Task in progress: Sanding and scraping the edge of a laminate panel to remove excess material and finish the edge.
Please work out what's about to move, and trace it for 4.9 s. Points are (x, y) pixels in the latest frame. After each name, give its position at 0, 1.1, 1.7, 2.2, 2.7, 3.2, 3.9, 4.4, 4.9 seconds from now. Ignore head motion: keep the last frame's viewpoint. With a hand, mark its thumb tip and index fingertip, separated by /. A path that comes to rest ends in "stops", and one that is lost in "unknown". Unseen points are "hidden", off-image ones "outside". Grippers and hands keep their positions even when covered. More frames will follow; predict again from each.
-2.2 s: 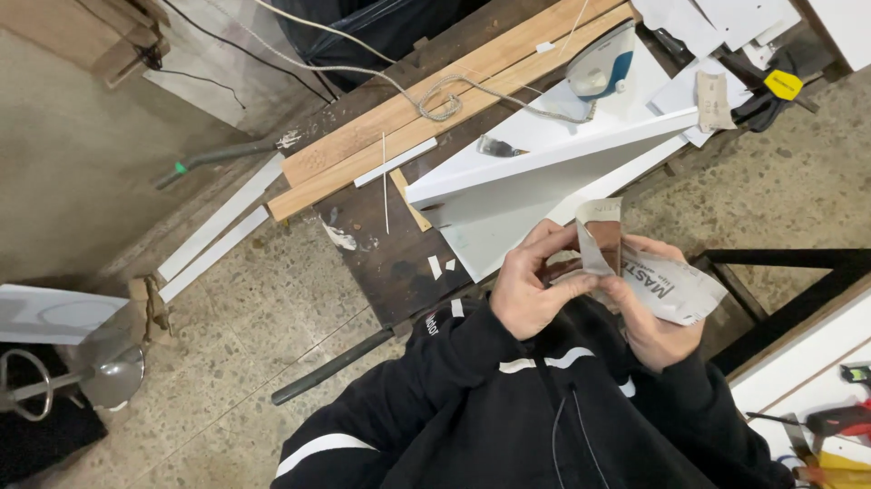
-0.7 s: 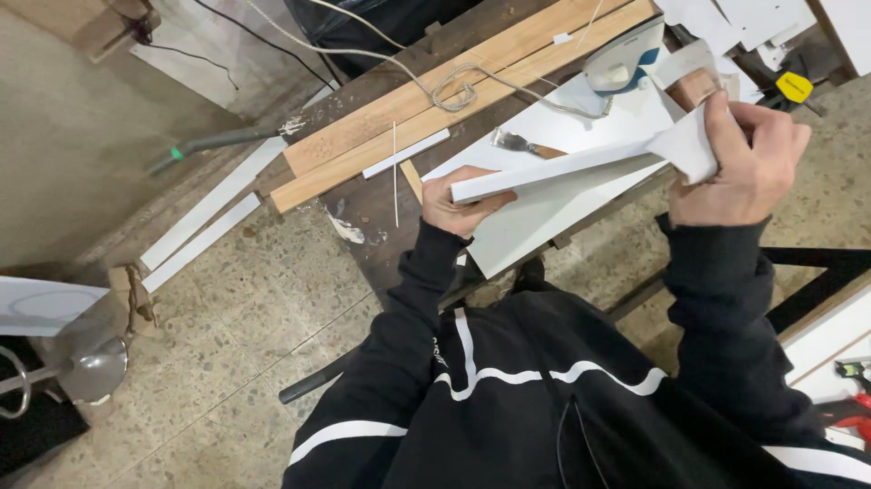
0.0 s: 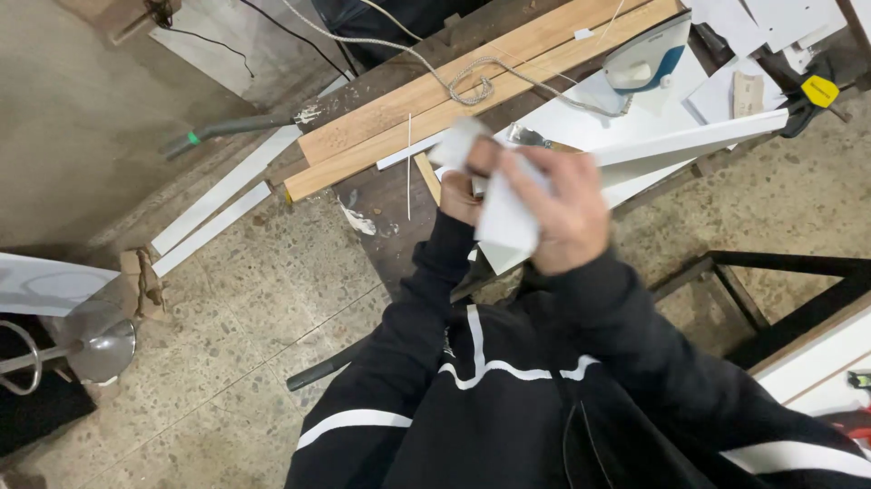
white laminate panel: (626, 160) (609, 171) (647, 151) (625, 160) (626, 152) (640, 153) (628, 167) (667, 152) (629, 168)
wooden block wrapped in sandpaper: (493, 183) (656, 144) (523, 174) (483, 187) (485, 185) (493, 189) outside (542, 176) (482, 193)
right hand: (523, 191)/(502, 155) (658, 152)/(652, 130) (538, 177)/(525, 151) (498, 189)/(478, 157) (503, 177)/(482, 153) (524, 194)/(498, 162) outside (567, 193)/(551, 154) (527, 193)/(503, 161)

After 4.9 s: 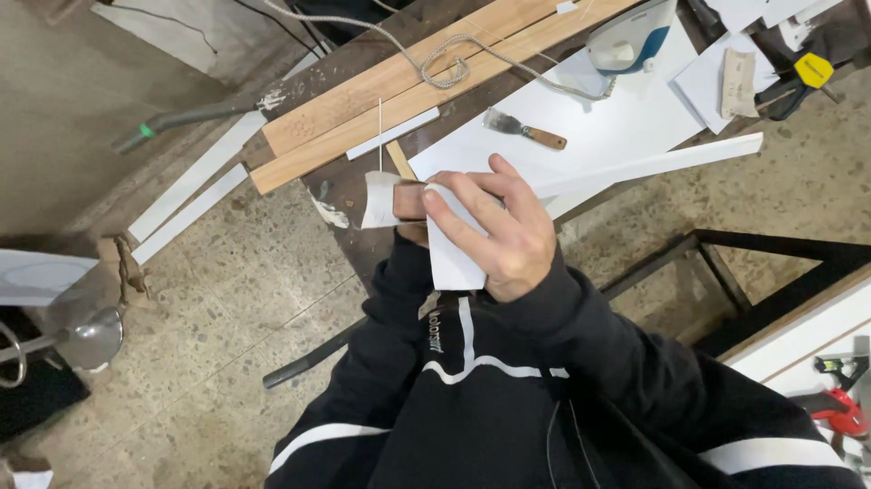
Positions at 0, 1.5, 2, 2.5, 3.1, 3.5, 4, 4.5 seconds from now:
white laminate panel: (585, 183) (589, 188) (610, 181) (587, 180) (601, 177) (565, 194) (571, 196) (575, 192)
wooden block wrapped in sandpaper: (425, 217) (670, 243) (601, 246) (427, 212) (446, 196) (689, 151) (733, 157) (747, 153)
left hand: (484, 211)/(478, 183) (500, 218)/(492, 189) (506, 218)/(499, 191) (504, 218)/(495, 193) (492, 214)/(490, 190) stops
right hand: (473, 216)/(445, 184) (670, 266)/(710, 166) (617, 257)/(624, 226) (469, 223)/(452, 185) (500, 203)/(486, 169) (678, 169)/(699, 143) (737, 169)/(752, 139) (721, 169)/(746, 142)

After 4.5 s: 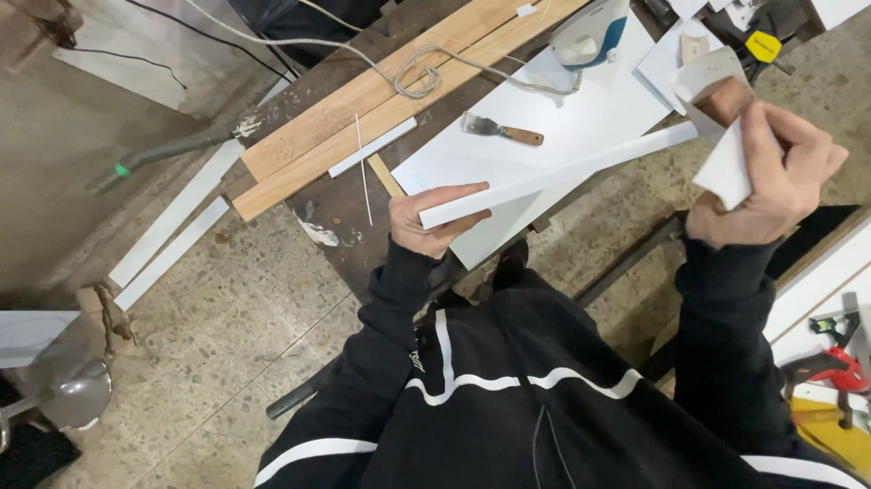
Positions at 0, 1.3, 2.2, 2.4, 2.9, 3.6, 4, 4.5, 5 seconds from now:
white laminate panel: (561, 181) (566, 170) (548, 182) (565, 164) (582, 156) (598, 147) (533, 187) (549, 180) (551, 183)
wooden block wrapped in sandpaper: (721, 125) (384, 230) (674, 122) (418, 202) (452, 190) (506, 182) (555, 153) (643, 121) (676, 125)
left hand: (482, 209)/(480, 185) (477, 212)/(473, 192) (480, 212)/(476, 188) (475, 209)/(469, 189) (468, 204)/(462, 189) (486, 207)/(481, 186) (481, 203)/(477, 181) (480, 206)/(476, 186) (474, 215)/(476, 189)
right hand: (699, 143)/(719, 114) (444, 223)/(420, 191) (669, 136)/(682, 104) (474, 203)/(451, 169) (496, 197)/(480, 157) (543, 203)/(523, 163) (600, 155)/(594, 124) (627, 149)/(640, 111) (637, 149)/(642, 116)

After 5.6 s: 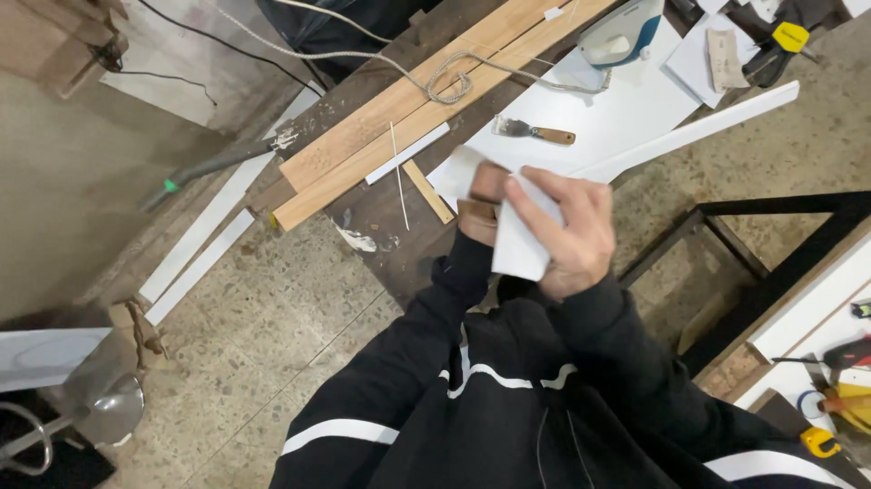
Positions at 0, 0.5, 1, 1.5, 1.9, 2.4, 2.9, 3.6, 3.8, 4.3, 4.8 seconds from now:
white laminate panel: (640, 153) (586, 185) (624, 176) (604, 189) (619, 178) (632, 163) (570, 206) (639, 180) (647, 176) (654, 183) (626, 198)
wooden block wrapped in sandpaper: (501, 206) (607, 163) (691, 144) (632, 178) (681, 171) (535, 329) (647, 161) (622, 143) stops
putty knife with wooden handle: (533, 132) (533, 132) (533, 132) (533, 132) (533, 132) (533, 132) (533, 132) (553, 137) (586, 97) (775, 159) (752, 168)
left hand: (547, 208)/(541, 185) (546, 214)/(540, 188) (551, 215)/(547, 187) (551, 219)/(549, 197) (553, 217)/(547, 192) (550, 207)/(549, 176) (545, 225)/(539, 197) (567, 234)/(550, 213) (572, 228)/(559, 205) (561, 227)/(556, 201) (552, 236)/(547, 207)
right hand: (540, 206)/(528, 179) (606, 188)/(607, 155) (700, 158)/(710, 133) (622, 189)/(627, 157) (669, 188)/(682, 159) (550, 324)/(540, 301) (654, 195)/(664, 170) (563, 155)/(548, 125) (595, 120)/(578, 87) (833, 156)/(785, 143) (792, 174)/(731, 161)

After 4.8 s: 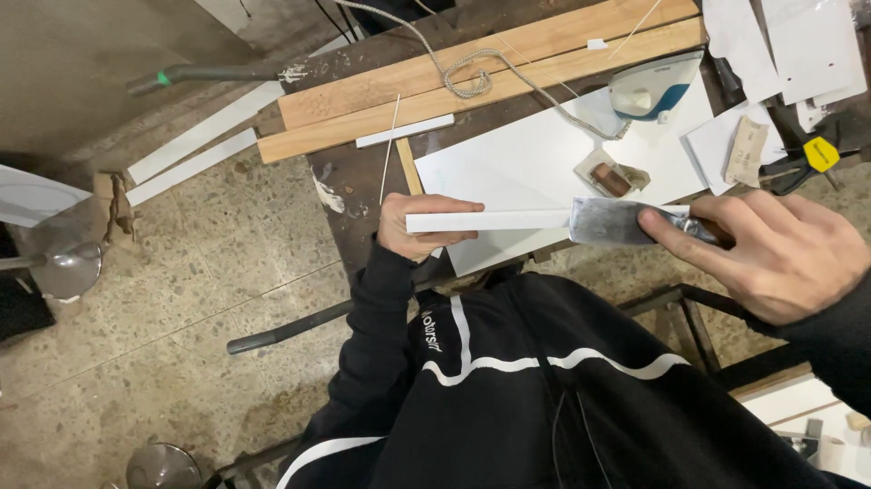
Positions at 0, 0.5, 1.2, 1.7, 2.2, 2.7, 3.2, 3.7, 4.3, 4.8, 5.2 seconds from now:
white laminate panel: (551, 220) (542, 220) (531, 218) (529, 219) (518, 219) (532, 218) stops
putty knife with wooden handle: (653, 224) (632, 222) (616, 223) (615, 219) (596, 219) (604, 229) (603, 216) (609, 213) (606, 209) (611, 208) (603, 204)
right hand: (711, 246)/(656, 214) (695, 234)/(631, 209) (684, 232)/(617, 206) (691, 229)/(611, 203) (662, 235)/(595, 211) (645, 256)/(581, 222) (667, 223)/(578, 213) (666, 223)/(587, 211) (658, 224)/(586, 203) (664, 225)/(588, 203) (659, 219)/(586, 199)

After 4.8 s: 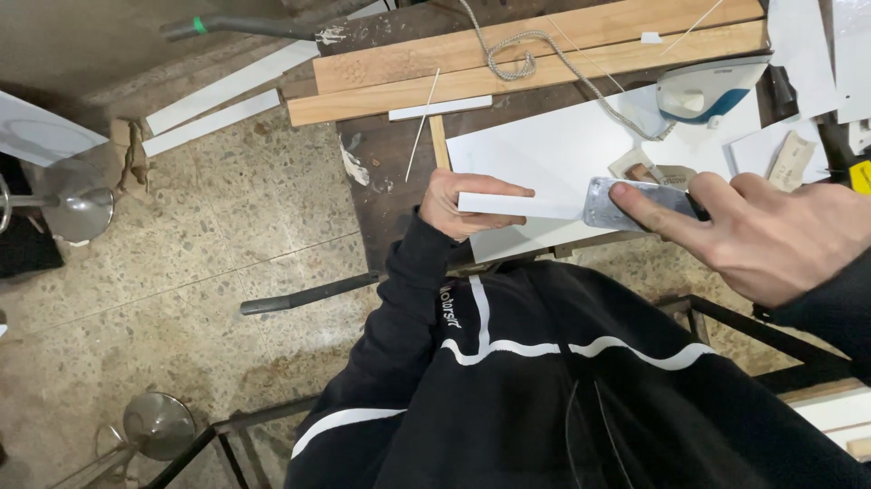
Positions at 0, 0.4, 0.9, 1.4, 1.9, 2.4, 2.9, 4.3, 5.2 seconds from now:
white laminate panel: (573, 209) (568, 207) (563, 205) (558, 206) (560, 207) (558, 205) (551, 202) (528, 198) (511, 194)
putty knife with wooden handle: (659, 206) (652, 201) (649, 201) (643, 201) (648, 206) (644, 204) (638, 201) (616, 194) (593, 186)
right hand: (707, 233)/(631, 201) (704, 225)/(630, 197) (701, 222)/(622, 193) (694, 221)/(615, 191) (693, 224)/(611, 188) (687, 220)/(612, 189) (676, 216)/(601, 187) (645, 212)/(577, 182) (632, 204)/(562, 180)

